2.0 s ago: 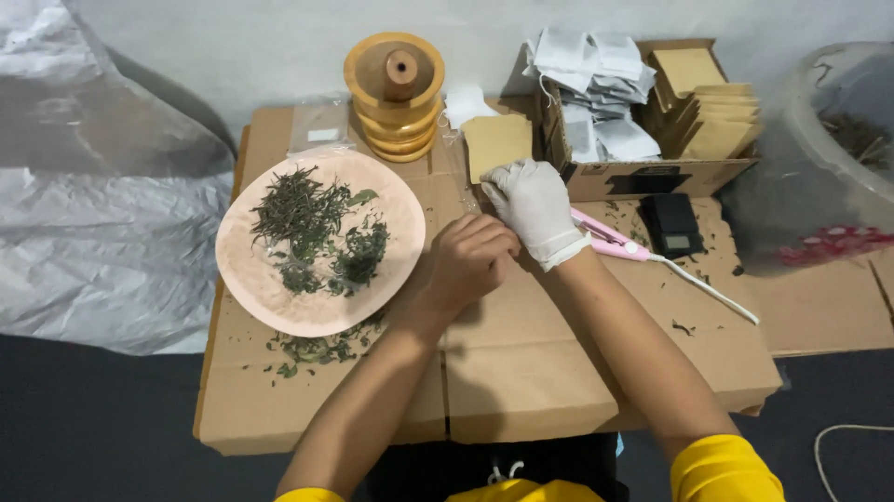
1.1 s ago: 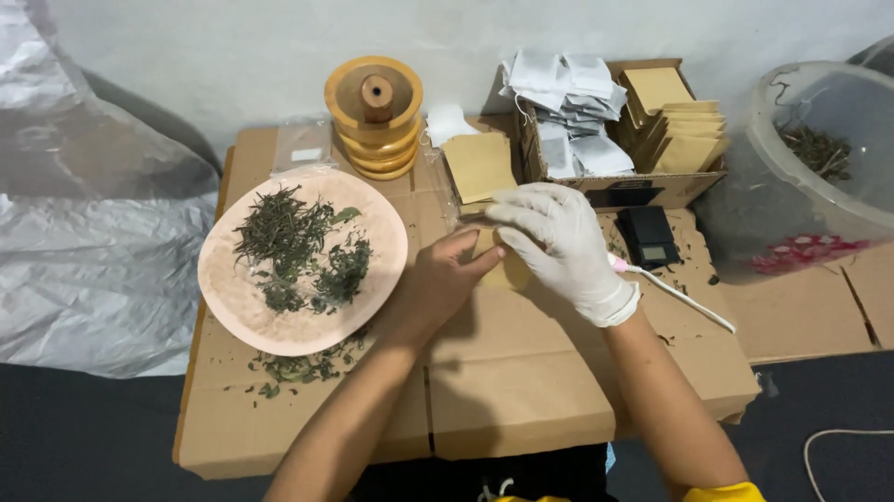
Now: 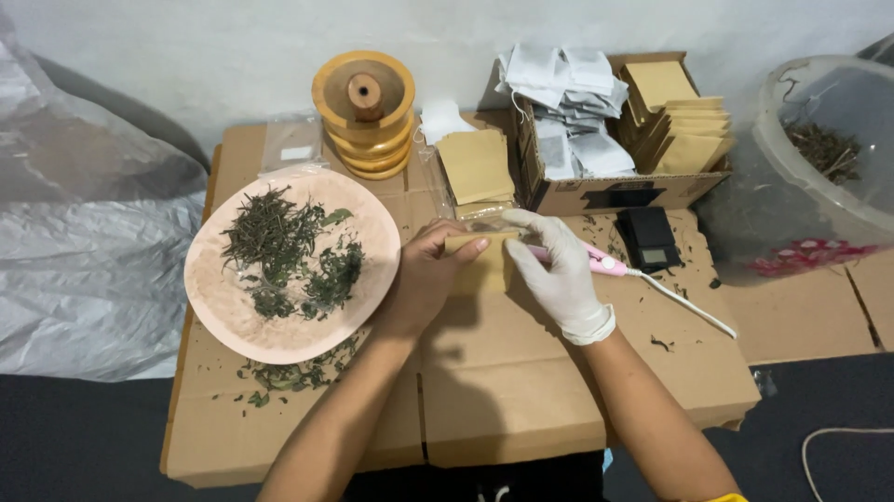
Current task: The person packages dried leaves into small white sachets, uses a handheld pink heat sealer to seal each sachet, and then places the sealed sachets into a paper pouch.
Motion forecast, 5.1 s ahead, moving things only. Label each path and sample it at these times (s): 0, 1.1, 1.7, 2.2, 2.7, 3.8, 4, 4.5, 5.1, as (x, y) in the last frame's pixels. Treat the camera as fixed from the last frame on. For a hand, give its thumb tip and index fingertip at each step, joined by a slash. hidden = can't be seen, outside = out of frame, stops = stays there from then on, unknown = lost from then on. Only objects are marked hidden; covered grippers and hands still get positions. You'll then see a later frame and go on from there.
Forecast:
left hand: (490, 242)/(481, 248) (502, 273)/(507, 235) (483, 275)/(491, 237) (485, 263)/(496, 222) (481, 270)/(500, 224) (483, 269)/(504, 233) (484, 271)/(501, 240) (478, 279)/(498, 242) (471, 296)/(499, 254)
right hand: (504, 242)/(505, 216) (503, 254)/(499, 246) (484, 272)/(473, 232) (493, 264)/(488, 242) (486, 269)/(475, 255) (491, 258)/(486, 252) (487, 257)/(491, 258) (483, 264)/(489, 264) (485, 281)/(507, 279)

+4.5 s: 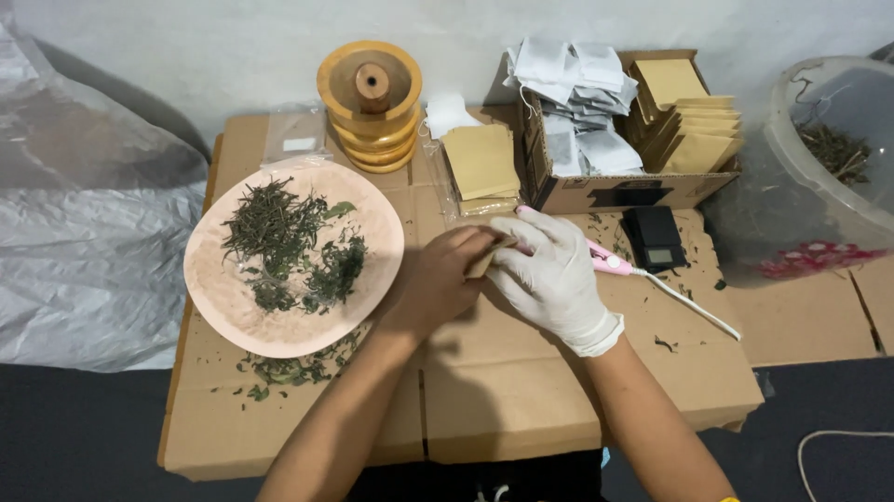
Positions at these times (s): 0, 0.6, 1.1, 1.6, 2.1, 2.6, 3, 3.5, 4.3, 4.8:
brown paper pouch: (483, 261) (490, 268) (497, 276) (510, 280) (522, 290) (522, 298) (484, 262) (485, 261) (469, 254) (469, 254)
white tea sachet: hidden hidden hidden hidden hidden hidden hidden hidden (603, 109) (513, 267)
left hand: (484, 277)/(505, 240) (476, 293)/(505, 252) (489, 299)/(504, 261) (474, 295)/(505, 260) (486, 277)/(519, 252) (505, 322)/(524, 268) (496, 298)/(499, 229) (505, 307)/(507, 229) (508, 262)/(495, 215) (499, 267)/(502, 251)
right hand: (491, 262)/(497, 262) (491, 279)/(514, 278) (505, 284)/(521, 286) (522, 294)/(520, 275) (532, 325)/(532, 276) (523, 321)/(521, 297) (552, 281)/(548, 256) (587, 159)/(595, 143) (632, 84)/(633, 81) (504, 248)/(501, 244)

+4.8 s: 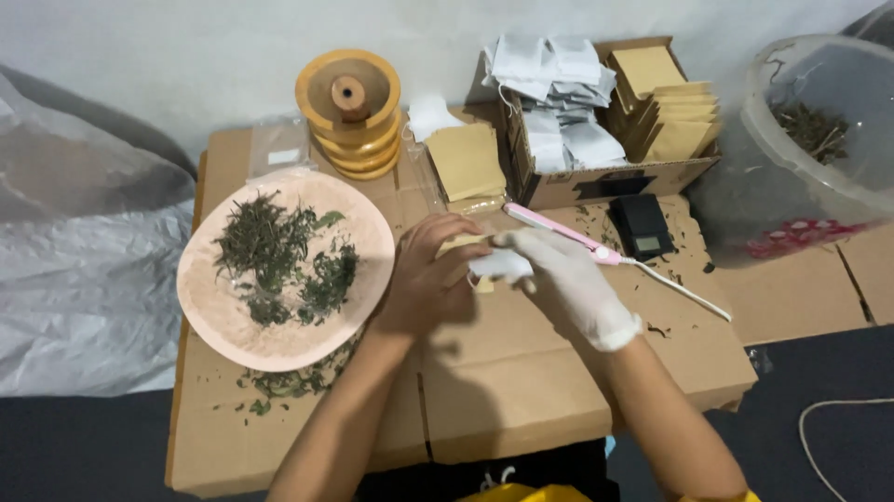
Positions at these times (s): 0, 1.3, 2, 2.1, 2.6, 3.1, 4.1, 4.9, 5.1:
white tea sachet: (500, 265) (470, 247) (480, 253) (480, 253) (479, 256) (487, 261) (486, 268) (484, 258) (482, 258)
pink handheld heat sealer: (563, 234) (493, 231) (507, 219) (509, 218) (504, 224) (509, 233) (514, 239) (541, 217) (532, 217)
left hand: (486, 266)/(488, 250) (475, 240)/(480, 226) (486, 254)/(489, 242) (491, 255)/(486, 232) (488, 256)/(484, 227) (508, 259)/(496, 233) (497, 267)/(504, 267) (479, 254)/(483, 245) (481, 250)/(486, 241)
right hand: (490, 247)/(487, 243) (497, 245)/(514, 224) (510, 236)/(532, 243) (509, 237)/(535, 246) (501, 245)/(529, 248) (539, 221)/(549, 253) (546, 229)/(554, 256) (580, 209)/(584, 240) (519, 272)/(532, 209)

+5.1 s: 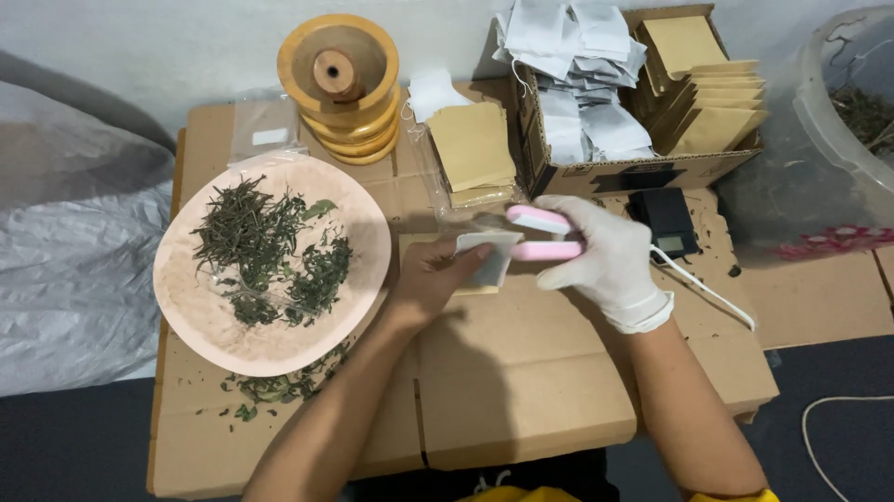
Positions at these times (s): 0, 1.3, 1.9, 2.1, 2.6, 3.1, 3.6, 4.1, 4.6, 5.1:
white tea sachet: (486, 258) (484, 276) (489, 287) (499, 295) (492, 276) (489, 280) (492, 292) (494, 317) (478, 276) (488, 299)
pink handheld heat sealer: (549, 236) (512, 258) (512, 274) (495, 275) (513, 256) (514, 257) (509, 271) (507, 290) (506, 262) (492, 274)
left hand: (485, 249)/(491, 239) (495, 273)/(483, 284) (500, 290)/(467, 306) (509, 301)/(480, 315) (496, 283)/(484, 301) (495, 279)/(481, 290) (502, 294)/(482, 310) (500, 321)/(470, 330) (484, 279)/(468, 295) (501, 300)/(468, 310)
right hand: (528, 280)/(544, 206) (494, 271)/(522, 259) (495, 283)/(520, 282) (496, 275)/(510, 301) (493, 269)/(515, 263) (495, 270)/(516, 259) (494, 277)/(520, 290) (485, 275)/(527, 313) (491, 280)/(510, 253) (501, 278)/(520, 301)

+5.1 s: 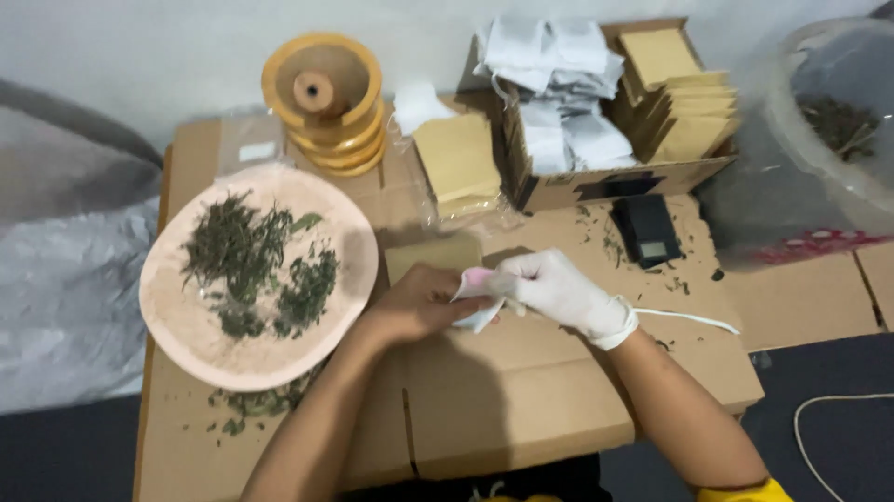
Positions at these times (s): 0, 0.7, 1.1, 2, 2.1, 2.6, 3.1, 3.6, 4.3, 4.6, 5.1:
white tea sachet: (475, 304) (471, 294) (472, 298) (472, 293) (476, 289) (477, 304) (474, 289) (466, 274) (471, 261) (462, 248) (472, 257)
pink handheld heat sealer: (479, 279) (489, 268) (495, 270) (498, 269) (496, 273) (493, 275) (494, 256) (497, 256) (506, 250) (520, 242) (518, 244)
left hand: (487, 305)/(455, 316) (480, 292)/(460, 309) (479, 286)/(468, 301) (490, 290)/(485, 309) (483, 286)/(477, 304) (486, 292)/(476, 303) (497, 282)/(488, 309) (488, 274)/(475, 299) (466, 250)/(461, 240) (445, 237)/(441, 232) (465, 247)/(457, 238)
right hand: (488, 282)/(508, 305) (481, 284)/(487, 265) (482, 284)/(497, 274) (487, 286)/(487, 268) (476, 291)/(491, 263) (481, 285)/(501, 274) (484, 261)/(490, 271) (487, 261)/(502, 268) (494, 254)/(522, 257) (500, 247)/(534, 254) (497, 250)/(525, 249)

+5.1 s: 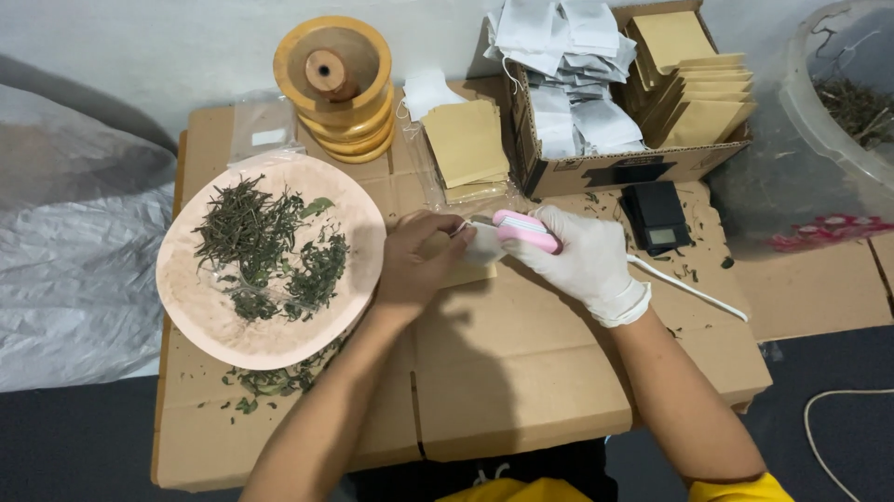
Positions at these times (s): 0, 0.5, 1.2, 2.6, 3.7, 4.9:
white tea sachet: (481, 244) (478, 245) (474, 245) (492, 261) (493, 261) (485, 263)
pink handheld heat sealer: (527, 231) (517, 242) (511, 246) (518, 238) (518, 244) (512, 250)
left hand: (474, 234)/(466, 226) (473, 237)/(468, 230) (468, 229)/(468, 226) (499, 259)/(499, 254) (499, 266)/(500, 254) (494, 270)/(493, 268)
right hand: (505, 238)/(534, 237) (498, 249)/(529, 246) (495, 255)/(530, 254) (502, 243)/(529, 247) (500, 247)/(525, 249) (489, 262)/(520, 251)

